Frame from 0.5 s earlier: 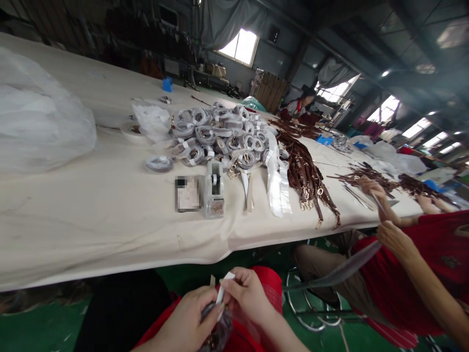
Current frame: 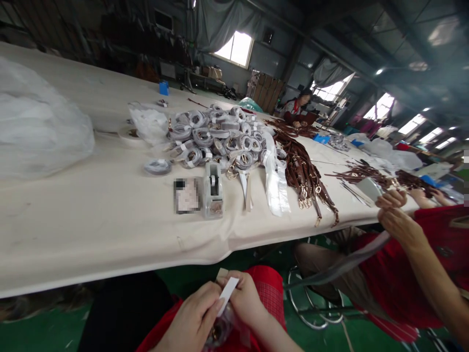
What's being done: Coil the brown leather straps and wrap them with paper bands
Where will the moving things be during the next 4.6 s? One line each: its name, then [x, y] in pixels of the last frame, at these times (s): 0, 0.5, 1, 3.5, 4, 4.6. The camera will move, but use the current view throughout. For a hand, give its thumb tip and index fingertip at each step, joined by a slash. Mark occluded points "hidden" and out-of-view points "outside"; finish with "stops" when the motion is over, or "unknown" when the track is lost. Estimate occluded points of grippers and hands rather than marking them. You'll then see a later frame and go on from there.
coiled strap in plastic sleeve: [218, 328] [216, 317] [206, 323] [221, 334] [217, 318] [201, 323]
white paper band: [227, 292] [222, 283] [223, 311] [226, 318] [218, 305] [206, 301]
left hand: [223, 299]/[220, 319] [220, 288]/[214, 307] [214, 316]/[215, 305] [225, 338]/[225, 336] [221, 304]/[224, 310] [208, 285]/[216, 290]
right hand: [216, 281]/[228, 295] [221, 280]/[226, 295] [220, 312]/[212, 316] [222, 318]/[224, 315] [221, 294]/[214, 298] [214, 297]/[203, 297]

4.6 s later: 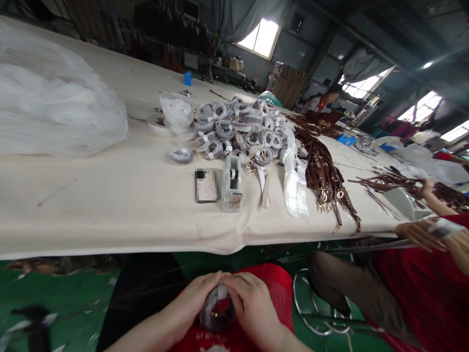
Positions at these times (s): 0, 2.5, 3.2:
coiled strap in plastic sleeve: [217, 310] hidden [211, 285]
white paper band: [222, 290] hidden [211, 276]
right hand: [230, 287]/[219, 285] [239, 226]/[242, 233] [214, 277]/[220, 291]

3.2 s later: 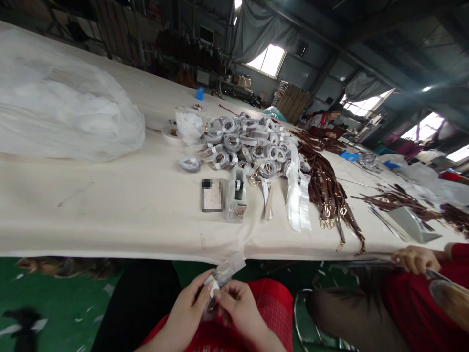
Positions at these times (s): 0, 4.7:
left hand: [211, 280]/[216, 272] [223, 257]/[223, 265]
right hand: [216, 288]/[220, 304] [216, 292]/[213, 279]

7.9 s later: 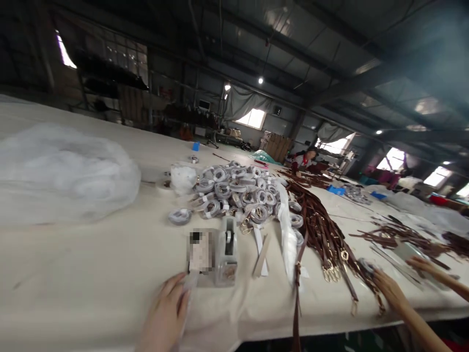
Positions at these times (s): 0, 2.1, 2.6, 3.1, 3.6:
long clear plastic sleeve: [188, 290] outside outside outside outside
brown leather strap with gold buckle: [298, 293] [277, 344] outside outside outside
left hand: [187, 290]/[191, 287] outside outside outside outside
right hand: [372, 270]/[364, 262] outside outside outside outside

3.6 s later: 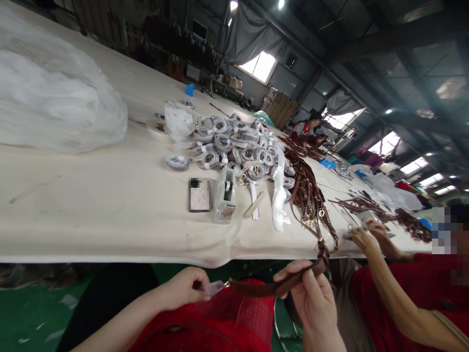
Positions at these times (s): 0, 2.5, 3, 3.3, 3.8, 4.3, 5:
long clear plastic sleeve: [213, 288] hidden hidden hidden [237, 282] [227, 288] [231, 289]
brown leather strap with gold buckle: [277, 287] hidden hidden hidden [273, 252] [279, 252] [269, 251]
left hand: [207, 300]/[206, 297] [200, 200]/[187, 192] [200, 203]/[189, 191] [198, 202]/[188, 189] [245, 293]/[238, 300] [234, 269]/[228, 296] [239, 274]/[231, 306]

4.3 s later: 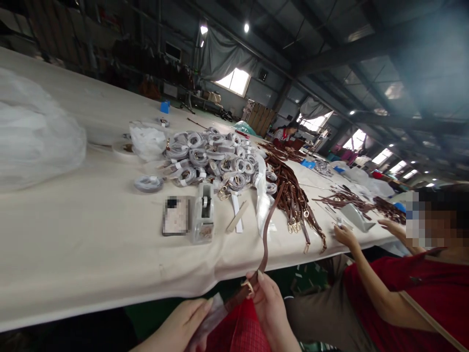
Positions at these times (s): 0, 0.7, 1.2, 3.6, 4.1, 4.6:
long clear plastic sleeve: [208, 322] [212, 323] [218, 319] hidden hidden hidden
brown leather strap with gold buckle: [262, 266] [253, 267] [252, 270] hidden [264, 263] [280, 246]
left hand: [214, 297]/[211, 330] [219, 302]/[214, 344] [226, 299]/[220, 338] unknown
right hand: [259, 275]/[249, 277] [247, 277]/[239, 279] [245, 280]/[236, 286] unknown

